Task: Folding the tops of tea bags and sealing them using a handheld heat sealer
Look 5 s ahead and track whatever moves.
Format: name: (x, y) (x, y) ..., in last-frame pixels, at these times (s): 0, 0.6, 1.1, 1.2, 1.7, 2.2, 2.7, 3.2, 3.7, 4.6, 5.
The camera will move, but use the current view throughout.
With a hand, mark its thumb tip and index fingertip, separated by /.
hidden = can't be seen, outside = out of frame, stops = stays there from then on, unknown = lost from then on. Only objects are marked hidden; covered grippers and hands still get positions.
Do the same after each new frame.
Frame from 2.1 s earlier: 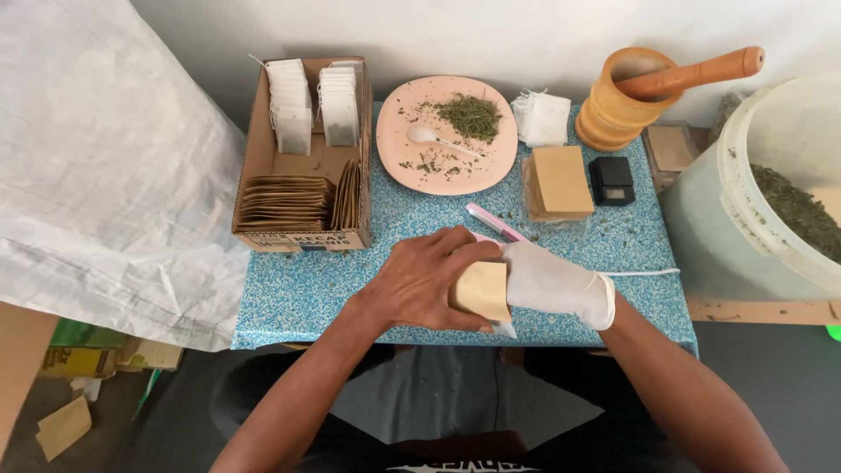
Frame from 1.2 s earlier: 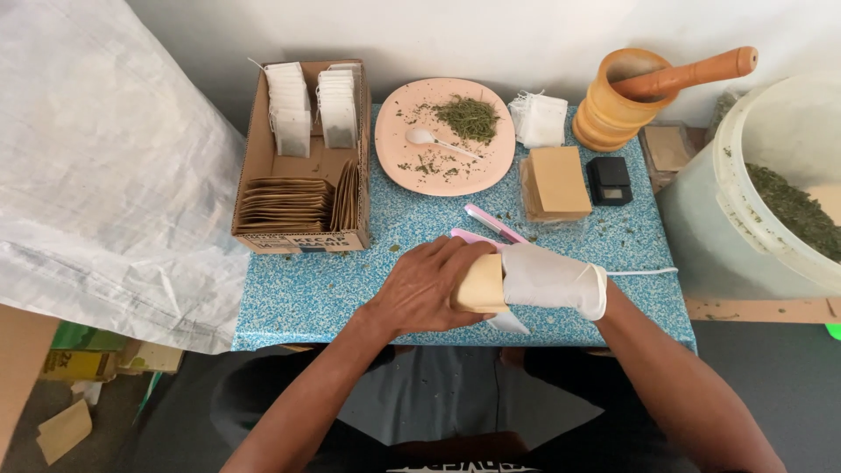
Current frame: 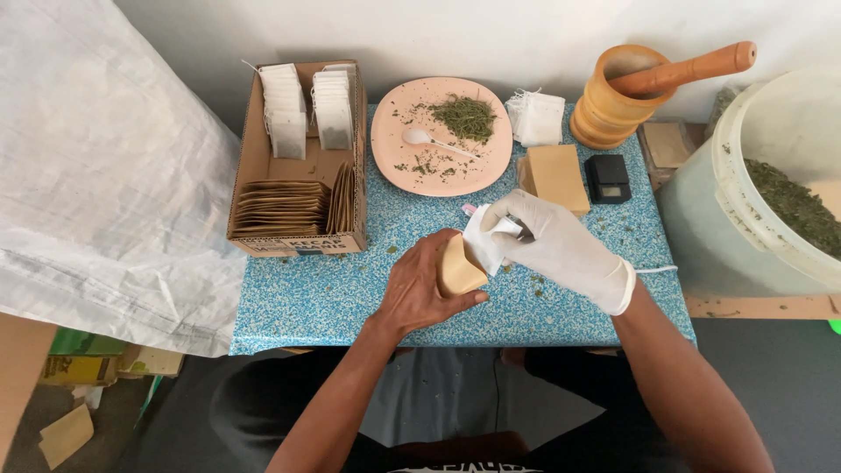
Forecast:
brown paper pouch: (460, 268) (452, 262) (453, 261) (453, 261) (444, 249) (440, 242) (437, 243) (426, 243) (422, 244) (445, 239) (436, 247)
white tea bag: (488, 238) (474, 230) (471, 225) (468, 227) (456, 228) (449, 230) (444, 231) (433, 237) hidden hidden hidden
left hand: (486, 298)/(455, 232) (483, 294)/(446, 224) (483, 291)/(444, 223) (483, 291)/(443, 225) (471, 267)/(426, 217) (467, 249)/(424, 212) (461, 250)/(421, 218) (443, 244)/(417, 226) (445, 238)/(417, 229) (447, 250)/(445, 211) (436, 259)/(457, 228)
right hand: (498, 239)/(484, 227) (481, 238)/(472, 225) (470, 243)/(464, 222) (470, 242)/(464, 225) (472, 232)/(455, 210) (462, 237)/(454, 231) (454, 234)/(445, 229) (443, 238)/(430, 232) (428, 256)/(419, 246) (460, 250)/(464, 250) (449, 261)/(463, 267)

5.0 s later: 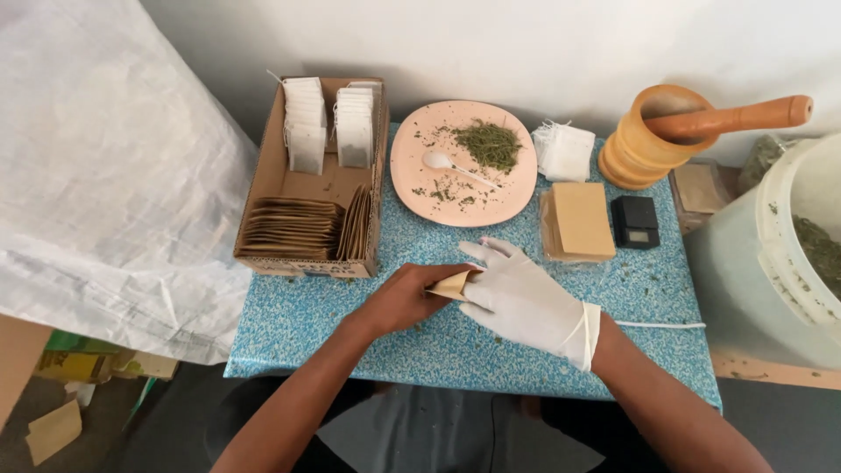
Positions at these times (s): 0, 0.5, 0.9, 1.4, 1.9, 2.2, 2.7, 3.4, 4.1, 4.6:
brown paper pouch: (451, 285) (449, 278) (461, 284) (458, 251) (449, 260) (446, 259) (445, 257) (447, 249) (434, 247) (453, 265)
left hand: (449, 298)/(474, 267) (452, 288)/(468, 259) (465, 300)/(479, 262) (414, 285)/(424, 213) (417, 228)/(444, 230) (426, 236)/(449, 239) (430, 231)/(451, 242) (432, 240)/(457, 245) (412, 244)/(437, 245) (434, 251)/(464, 261)
right hand: (463, 302)/(477, 307) (454, 300)/(475, 299) (462, 311)/(483, 307) (480, 273)/(496, 274) (495, 277)/(474, 257) (501, 278)/(467, 252) (483, 285)/(458, 231) (478, 291)/(477, 272) (457, 277)/(451, 261) (477, 267)/(465, 236)

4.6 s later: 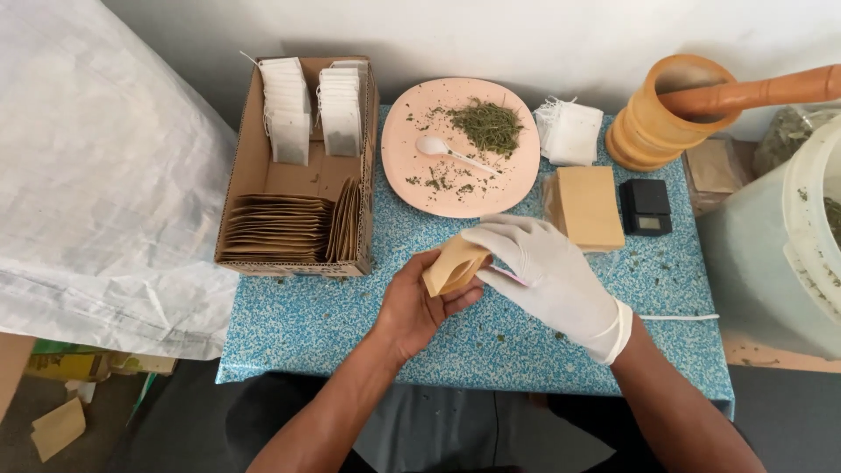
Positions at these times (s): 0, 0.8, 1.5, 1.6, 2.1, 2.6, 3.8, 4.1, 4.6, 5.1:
brown paper pouch: (455, 265) (483, 272) (450, 252) (448, 253) (460, 272) (464, 281) (466, 294) (472, 293) (473, 254) (459, 245)
pink handheld heat sealer: (511, 253) (511, 253) (511, 253) (511, 253) (511, 253) (511, 253) (511, 253) (511, 253) (511, 253) (525, 280)
left hand: (434, 250)/(466, 258) (459, 272)/(452, 239) (426, 246)/(439, 250) (423, 245)/(435, 248) (430, 246)/(442, 256) (436, 251)/(444, 259) (438, 259)/(451, 241) (441, 261)/(447, 232) (447, 272)/(455, 272) (428, 257)/(435, 263)
right hand: (480, 269)/(467, 237) (496, 262)/(493, 270) (471, 276)/(470, 293) (468, 278)/(464, 290) (453, 272)/(447, 263) (472, 262)/(465, 251) (494, 265)/(480, 242) (497, 264)/(483, 234) (548, 237)/(541, 213) (513, 298)/(534, 260)

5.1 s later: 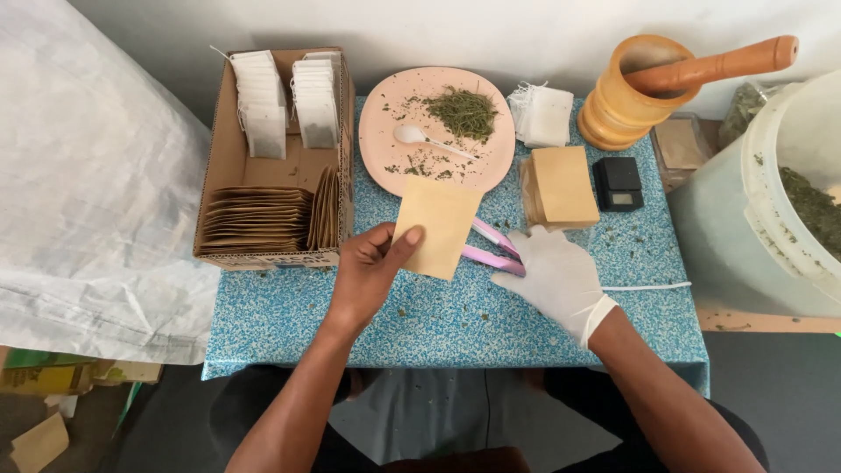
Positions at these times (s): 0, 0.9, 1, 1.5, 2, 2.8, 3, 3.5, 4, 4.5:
brown paper pouch: (436, 227) (427, 224) (435, 226) (453, 243) (451, 243) (444, 255) stops
pink handheld heat sealer: (498, 252) (551, 199) (552, 213) (501, 220) (496, 211) (464, 227) (464, 228) (462, 226) stops
left hand: (407, 241)/(414, 247) (409, 237)/(411, 251) (415, 237)/(407, 261) (437, 248)/(442, 252) (436, 245)/(443, 250) (436, 241)/(434, 208) (431, 241)/(431, 212) (434, 235)/(435, 212) stops
right hand: (492, 277)/(511, 240) (555, 234)/(546, 194) (537, 244)/(512, 217) (495, 238)/(493, 203) (490, 231)/(487, 202) (467, 243)/(458, 218) (465, 242)/(454, 216) stops

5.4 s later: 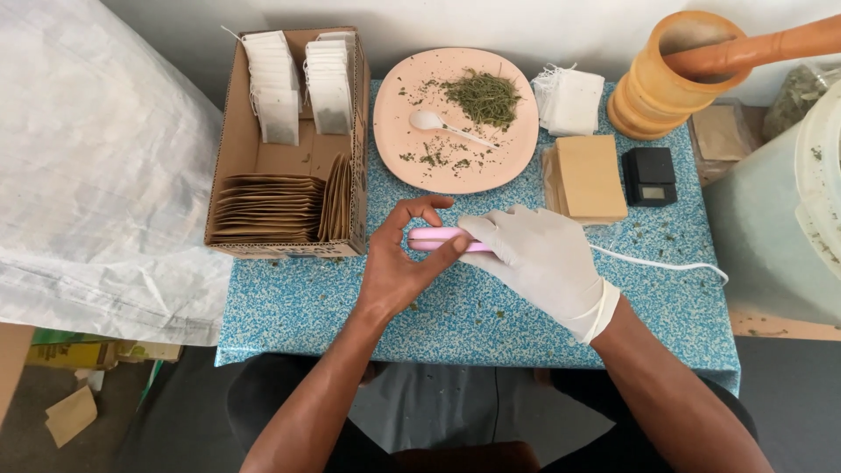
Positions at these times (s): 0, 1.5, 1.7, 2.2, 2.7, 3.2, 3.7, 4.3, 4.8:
brown paper pouch: hidden (448, 249) (447, 249) (450, 246) (450, 248) (453, 247) (451, 267) stops
pink handheld heat sealer: (460, 240) (478, 220) (478, 219) (478, 223) (478, 221) (477, 222) (470, 243) (469, 249) (473, 242)
left hand: (465, 242)/(441, 225) (446, 237)/(457, 242) (445, 236)/(455, 245) (442, 234)/(451, 247) (446, 236)/(453, 250) (440, 232)/(446, 190) (462, 252)/(468, 222) (465, 263)/(480, 252) (462, 257)/(467, 245)
right hand: (467, 253)/(461, 227) (485, 233)/(479, 211) (485, 234)/(477, 211) (484, 238)/(478, 210) (484, 237)/(478, 211) (483, 238)/(477, 211) (474, 254)/(467, 230) (469, 258)/(471, 247) (475, 256)/(471, 233)

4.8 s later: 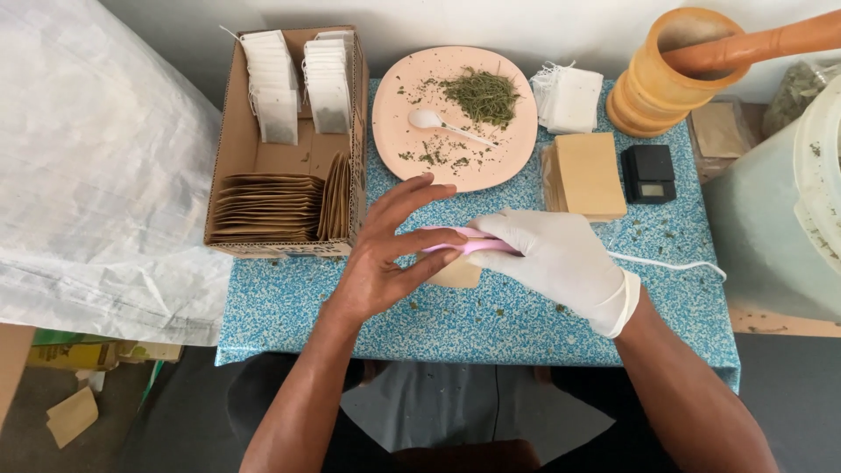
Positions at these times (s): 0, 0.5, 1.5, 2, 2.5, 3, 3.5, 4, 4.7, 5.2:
brown paper pouch: (453, 267) (457, 259) (448, 268) (462, 256) (454, 267) (458, 270) (461, 269) (458, 269) (454, 286) (460, 284)
pink handheld heat sealer: (470, 240) (478, 235) (469, 248) (475, 238) (467, 245) (465, 249) (473, 247) (479, 247) (466, 258) (474, 260)
left hand: (459, 256)/(465, 243) (443, 245)/(452, 233) (472, 277)/(489, 257) (446, 257)/(457, 249) (465, 282)/(478, 264) (450, 272)/(466, 257) (439, 261)/(454, 245) (429, 255)/(444, 242) (470, 295)/(486, 272) (458, 274)/(467, 260)
right hand: (473, 254)/(469, 231) (489, 248)/(479, 220) (473, 259)/(476, 244) (477, 252)/(476, 228) (475, 261)/(477, 241) (467, 264)/(477, 244) (483, 257)/(473, 235) (489, 255)/(476, 232) (470, 269)/(475, 257) (478, 265)/(472, 251)

